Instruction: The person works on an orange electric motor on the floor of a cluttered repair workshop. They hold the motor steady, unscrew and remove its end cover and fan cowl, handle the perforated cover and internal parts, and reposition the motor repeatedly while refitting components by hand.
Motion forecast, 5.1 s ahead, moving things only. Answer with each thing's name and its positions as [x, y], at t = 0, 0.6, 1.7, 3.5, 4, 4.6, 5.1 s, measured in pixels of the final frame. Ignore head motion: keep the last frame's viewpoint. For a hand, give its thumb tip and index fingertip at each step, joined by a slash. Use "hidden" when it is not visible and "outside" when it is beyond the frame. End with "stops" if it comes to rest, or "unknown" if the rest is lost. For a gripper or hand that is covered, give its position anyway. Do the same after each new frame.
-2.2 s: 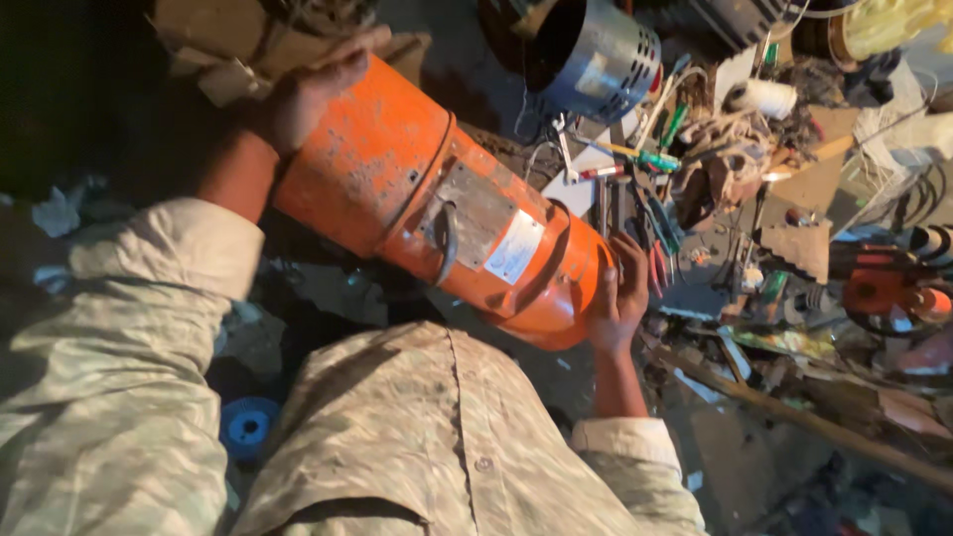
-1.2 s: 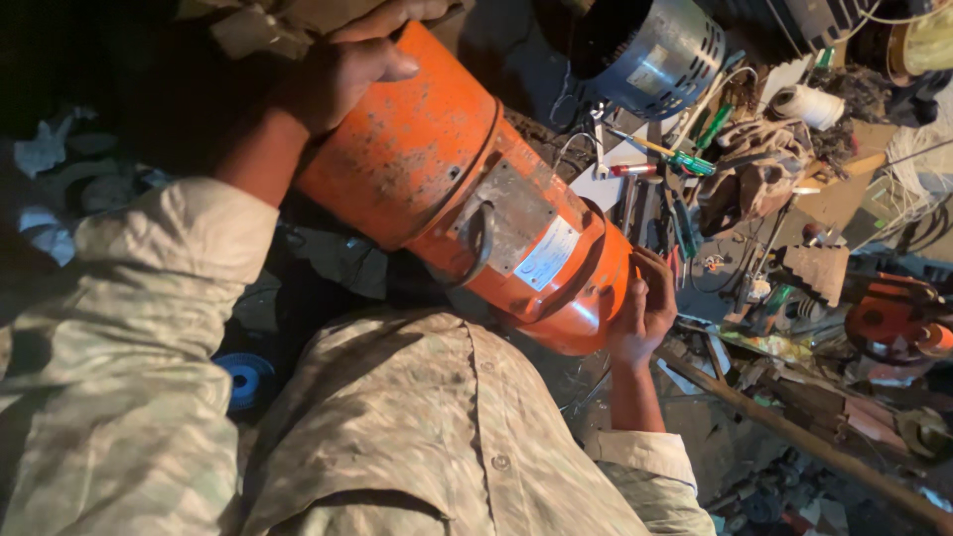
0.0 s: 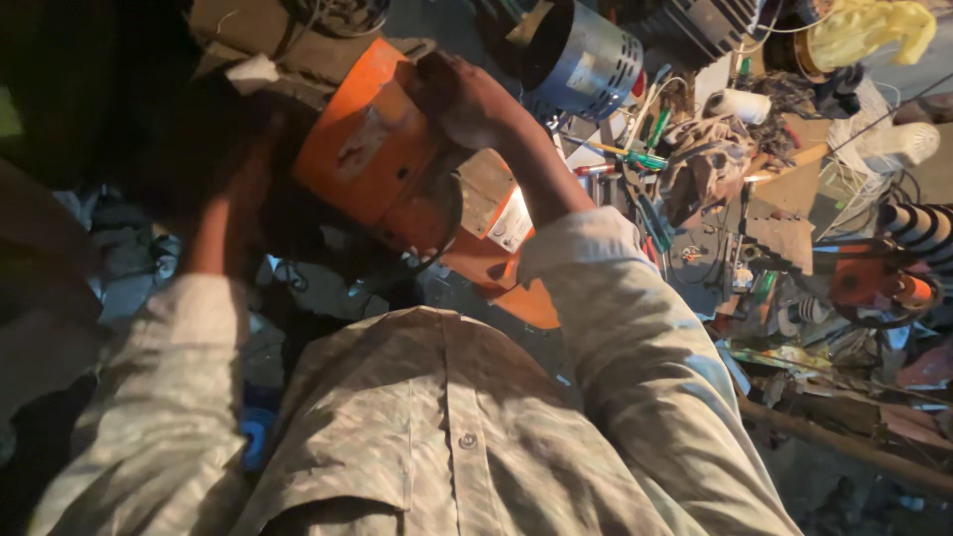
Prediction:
orange electric motor: [462, 208] [469, 202] [472, 201] hidden hidden [396, 173] [468, 191]
orange perforated end cover with sticker: [372, 137] [383, 133] [383, 139] hidden hidden [322, 110] [383, 127]
small metal bolt: hidden hidden hidden hidden hidden [686, 256] [551, 189]
left hand: [290, 125]/[294, 118] [346, 127]/[360, 136] [360, 148]/[358, 158] unknown
right hand: [407, 80]/[414, 75] [551, 231]/[575, 199] [545, 228]/[574, 197] [632, 271]/[637, 263] [681, 267]/[686, 268] [682, 251]/[689, 243] [582, 180]/[575, 165]

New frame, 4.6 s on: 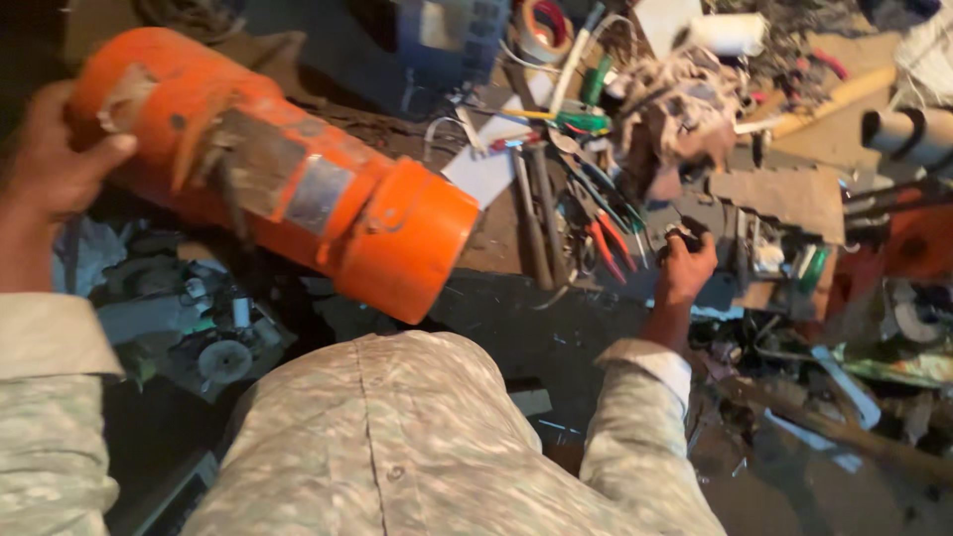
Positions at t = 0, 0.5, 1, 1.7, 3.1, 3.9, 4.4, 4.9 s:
orange electric motor: [265, 167] [314, 173] [275, 182] [262, 191] [252, 194] [276, 188] [301, 183] [274, 187]
orange perforated end cover with sticker: [149, 107] [228, 116] [222, 121] [209, 122] [206, 116] [222, 121] [224, 119] hidden
small metal bolt: [677, 234] [350, 151] [182, 116] [196, 117] hidden hidden hidden hidden
left hand: [136, 143]/[95, 87] [193, 140]/[140, 66] [179, 132]/[174, 88] [191, 131]/[157, 73] [169, 118]/[142, 66] [198, 139]/[148, 59] [201, 139]/[160, 63] [281, 209]/[247, 160]
right hand: [672, 228]/[681, 217] [379, 135]/[370, 118] [213, 121]/[205, 109] [226, 117]/[209, 111] [173, 111]/[209, 118] [193, 122]/[219, 123] [211, 135]/[228, 129] [302, 178]/[306, 150]

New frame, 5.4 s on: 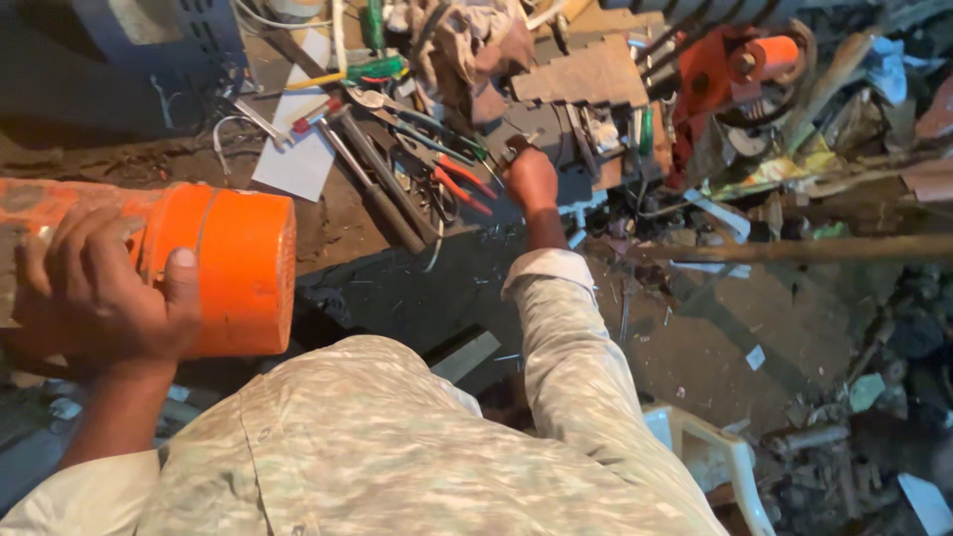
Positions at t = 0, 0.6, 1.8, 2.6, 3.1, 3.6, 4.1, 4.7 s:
orange electric motor: [60, 268] outside outside [46, 246] [51, 245] [6, 303] [112, 216] [121, 205]
small metal bolt: [524, 141] [502, 112] outside hidden hidden hidden hidden hidden
left hand: [184, 256]/[130, 228] [196, 216]/[137, 189] outside outside outside [7, 292]/outside [1, 297]/outside outside
right hand: [502, 156]/[507, 142] [487, 114]/[488, 106] outside [45, 252]/outside [62, 255]/outside outside outside outside

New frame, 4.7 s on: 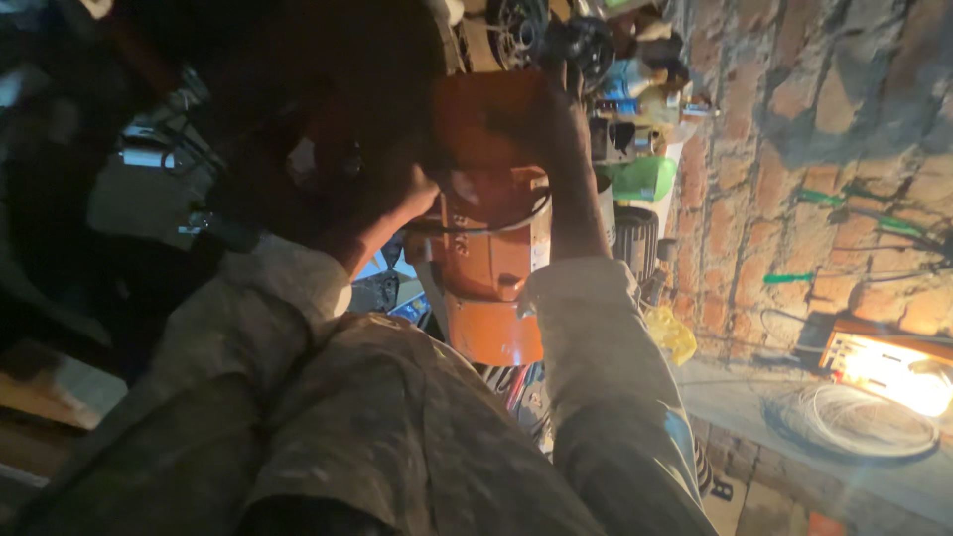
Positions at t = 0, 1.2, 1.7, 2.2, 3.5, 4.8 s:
orange electric motor: [488, 223] [477, 211] hidden hidden [488, 285] [479, 290]
orange perforated end cover with sticker: [488, 122] [474, 124] hidden hidden [448, 206] [445, 207]
left hand: [434, 151]/[434, 122] [218, 103]/[208, 94] [415, 119]/[410, 97] unknown

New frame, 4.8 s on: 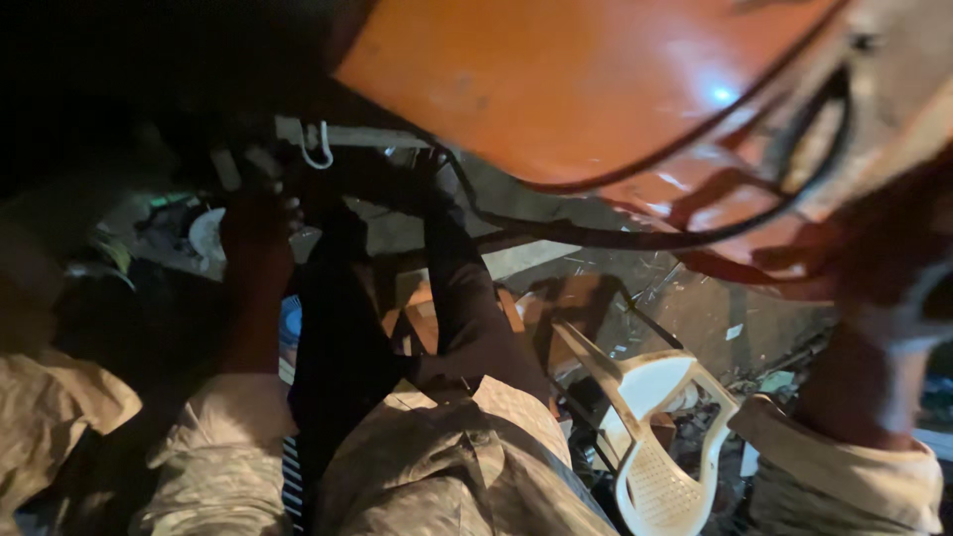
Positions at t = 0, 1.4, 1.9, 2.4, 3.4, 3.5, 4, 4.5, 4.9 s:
orange electric motor: [744, 164] hidden hidden [533, 8] [780, 54] [764, 43] [766, 54] [781, 50] [751, 37]
orange perforated end cover with sticker: [581, 82] hidden hidden outside outside outside outside outside outside
small metal bolt: hidden [951, 102] [951, 102] outside outside outside outside stops
right hand: [893, 189]/[937, 145] [938, 151]/outside [888, 87]/[889, 84] [906, 93]/[911, 83] outside outside [916, 162]/[934, 144] [908, 154]/[939, 137] [920, 155]/[947, 139]

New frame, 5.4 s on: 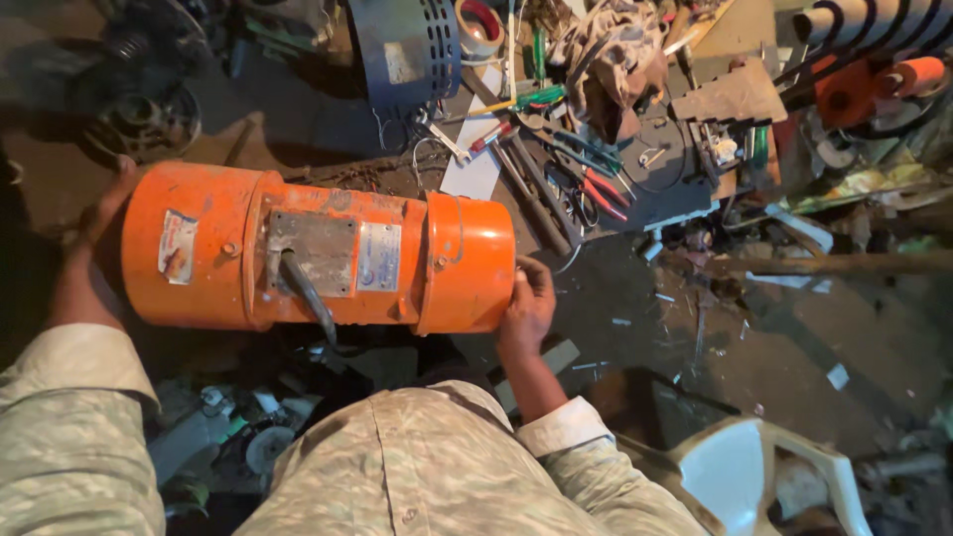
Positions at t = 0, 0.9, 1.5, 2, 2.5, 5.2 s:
orange electric motor: [317, 256] [286, 285] [274, 286] [292, 272] [346, 268] [528, 201]
orange perforated end cover with sticker: [194, 246] [160, 315] [144, 319] [152, 314] [190, 309] [455, 210]
small metal bolt: [229, 250] [208, 319] [196, 315] [211, 304] [270, 310] hidden
left hand: [147, 146]/[185, 156] [196, 234]/[220, 237] [193, 228]/[210, 229] [197, 233]/[213, 234] [200, 237]/[213, 236] [438, 146]/[414, 150]
right hand: [524, 271]/[521, 259] [506, 237]/[499, 228] [514, 236]/[498, 214] [459, 232]/[487, 216] [505, 219]/[518, 216] [516, 180]/[523, 174]

